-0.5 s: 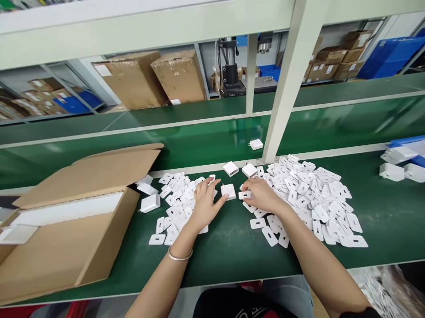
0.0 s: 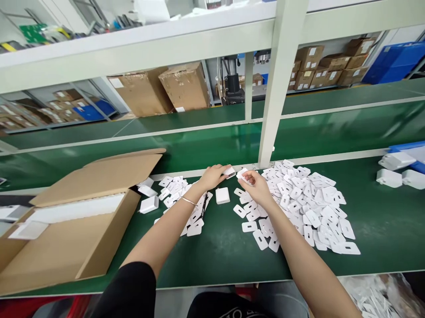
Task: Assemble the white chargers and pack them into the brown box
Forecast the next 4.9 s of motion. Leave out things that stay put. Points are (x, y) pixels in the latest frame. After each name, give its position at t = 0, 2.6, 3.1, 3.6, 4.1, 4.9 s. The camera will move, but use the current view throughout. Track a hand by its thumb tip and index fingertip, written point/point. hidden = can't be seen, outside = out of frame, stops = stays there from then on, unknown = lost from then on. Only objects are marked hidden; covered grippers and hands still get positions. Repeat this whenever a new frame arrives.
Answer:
white charger: (229, 171) (215, 186) (212, 189) (215, 192) (223, 196) (225, 194)
white slotted charger cover: (243, 177) (217, 197) (218, 194) (221, 199) (226, 202) (228, 198)
left hand: (229, 173)/(231, 167) (209, 191)/(217, 189) (210, 193)/(219, 185) (215, 197)/(220, 188) (222, 198)/(231, 192) (222, 196)/(233, 190)
right hand: (239, 179)/(242, 177) (283, 169)/(276, 160) (232, 180)/(232, 170) (225, 190)/(223, 184) (228, 193)/(229, 192) (228, 194)/(231, 193)

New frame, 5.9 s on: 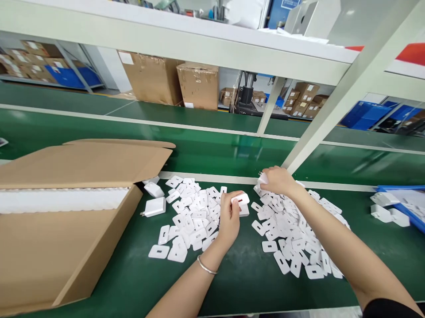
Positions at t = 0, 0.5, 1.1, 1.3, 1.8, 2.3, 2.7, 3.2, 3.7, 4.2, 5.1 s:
white charger: (240, 200) (253, 211) (260, 217) (261, 217) (240, 192) (243, 203) stops
white charger: (263, 178) (268, 184) (268, 184) (268, 184) (268, 184) (268, 184) (268, 184) (268, 184) (268, 185) (265, 212) (256, 216)
white slotted charger cover: (240, 201) (254, 214) (261, 221) (262, 222) hidden hidden hidden hidden hidden hidden hidden
white slotted charger cover: hidden hidden hidden hidden hidden (261, 208) (261, 208) (256, 209) (253, 216) (273, 202) (260, 221)
left hand: (235, 198)/(242, 193) (251, 213)/(256, 205) (254, 217)/(263, 208) (259, 220)/(265, 210) (241, 200)/(243, 190) (243, 209)/(240, 196) (244, 209)/(248, 197) (256, 205)/(260, 193) (264, 191)/(273, 183) (274, 216)/(271, 199) (255, 220)/(258, 211)
right hand: (260, 183)/(261, 175) (258, 209)/(253, 204) (267, 215)/(262, 209) (270, 213)/(261, 211) (269, 205)/(265, 192) (265, 209)/(263, 200) (266, 211)/(260, 204) (258, 211)/(256, 208) (252, 219)/(254, 213) (270, 204)/(270, 199) (260, 218)/(254, 208)

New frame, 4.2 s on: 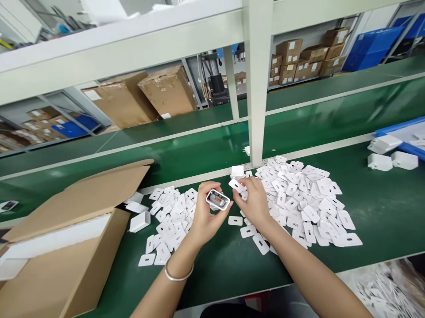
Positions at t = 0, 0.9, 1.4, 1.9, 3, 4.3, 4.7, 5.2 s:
white charger: (218, 200) (212, 206) (216, 198) (218, 197) (219, 195) (204, 189) stops
white charger: hidden (148, 171) (148, 171) (148, 171) (148, 171) hidden (280, 133) (202, 201)
white slotted charger cover: (236, 185) (211, 210) (214, 208) (217, 206) (219, 204) hidden hidden hidden
left hand: (229, 201)/(219, 186) (207, 210)/(211, 200) (213, 208)/(211, 188) (214, 202)/(215, 190) (215, 201)/(215, 188) (193, 190)/(197, 182) (199, 199)/(196, 191) (205, 203)/(211, 184)
right hand: (236, 188)/(236, 184) (215, 207)/(212, 198) (217, 208)/(219, 189) (220, 202)/(220, 191) (221, 201)/(219, 189) unknown

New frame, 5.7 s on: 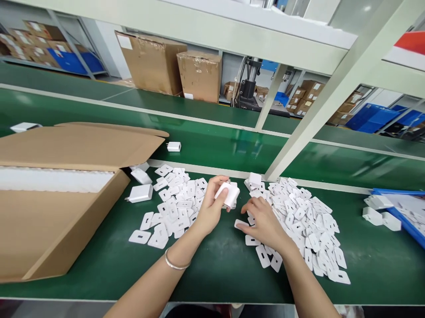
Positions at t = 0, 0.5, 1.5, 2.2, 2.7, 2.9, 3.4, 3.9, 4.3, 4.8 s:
white charger: (231, 190) (231, 190) (231, 190) (231, 190) (231, 190) (231, 190) (231, 190) (231, 190) (231, 190) (233, 202)
white charger: (228, 193) (220, 182) (250, 202) (253, 207) (252, 204) (252, 204) (251, 204) (246, 205) (232, 186) (231, 196)
white slotted charger cover: (241, 224) (237, 214) (250, 210) (252, 217) (250, 216) (250, 215) (248, 215) (244, 216) hidden hidden
left hand: (228, 188)/(226, 180) (215, 177)/(221, 174) (248, 212)/(253, 192) (249, 216)/(256, 194) (249, 212)/(248, 194) (248, 211)/(249, 194) (246, 210)/(247, 195) (246, 210)/(243, 195) (230, 187)/(227, 178) (232, 200)/(227, 190)
right hand: (239, 221)/(243, 216) (243, 213)/(240, 218) (257, 212)/(256, 210) (256, 214)/(254, 195) (258, 210)/(255, 195) (259, 209)/(256, 197) (249, 213)/(254, 198) (251, 211)/(251, 197) (235, 186)/(234, 180) (234, 203)/(231, 198)

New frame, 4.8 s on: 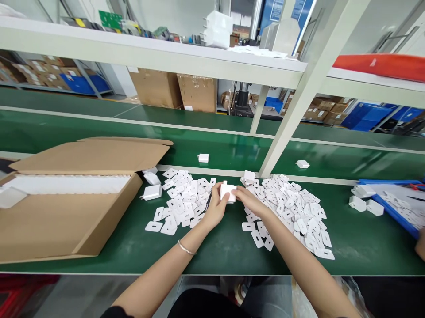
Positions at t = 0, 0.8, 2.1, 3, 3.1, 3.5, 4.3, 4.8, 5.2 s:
white charger: (229, 200) (222, 222) (26, 194) (84, 191) (73, 189) (20, 188) outside hidden hidden
white charger: (229, 196) (224, 211) (40, 191) (90, 190) (80, 189) (30, 190) (0, 192) hidden hidden
white charger: (228, 193) (226, 204) (38, 191) (92, 190) (83, 189) (37, 191) (11, 191) hidden hidden
white charger: (227, 189) (233, 200) (57, 190) (98, 191) (88, 189) (45, 194) (22, 192) hidden hidden
white charger: (203, 158) (203, 158) (203, 158) (203, 158) (203, 158) (203, 158) (203, 158) (203, 158) (271, 144)
left hand: (228, 191)/(223, 184) (216, 229)/(221, 202) (50, 201)/(55, 180) (99, 194)/(82, 179) (86, 193)/(66, 177) (51, 192)/(5, 178) (166, 176)/(168, 168) (253, 165)/(251, 154) (250, 160)/(250, 150)
right hand: (230, 193)/(227, 191) (231, 226)/(234, 193) (81, 200)/(80, 184) (110, 223)/(84, 227) (108, 224)/(84, 226) (107, 228)/(84, 226) (195, 212)/(184, 208) (292, 202)/(285, 199) (280, 201)/(272, 192)

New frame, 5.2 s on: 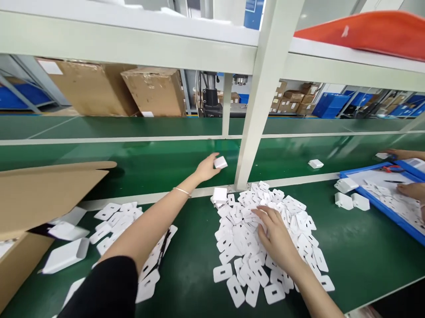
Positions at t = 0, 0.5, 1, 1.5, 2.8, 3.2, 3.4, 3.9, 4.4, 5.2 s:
white charger: (220, 194) (220, 194) (220, 194) (220, 194) (220, 194) (220, 194) (220, 194) (220, 194) (220, 194) (215, 204)
white charger: (220, 163) (169, 247) (148, 269) (133, 271) (145, 277) (152, 272) (157, 271) (167, 261) (181, 246) (187, 246)
white slotted charger cover: hidden (231, 211) (172, 259) (173, 256) (177, 260) (175, 263) (177, 262) (178, 259) hidden hidden
left hand: (221, 170)/(220, 156) (184, 241)/(186, 227) (166, 252)/(183, 239) (167, 254)/(181, 229) (165, 262)/(186, 236) (164, 264)/(189, 247) (163, 262)/(188, 246) (166, 258)/(187, 243) (184, 254)/(195, 233) (174, 244)/(179, 223)
right hand: (260, 223)/(250, 213) (230, 216)/(226, 206) (174, 263)/(154, 248) (175, 246)/(178, 233) (183, 251)/(185, 235) (179, 256)/(182, 241) (179, 255)/(183, 240) (178, 253)/(182, 239) (185, 247)/(188, 226) (216, 212)/(212, 199)

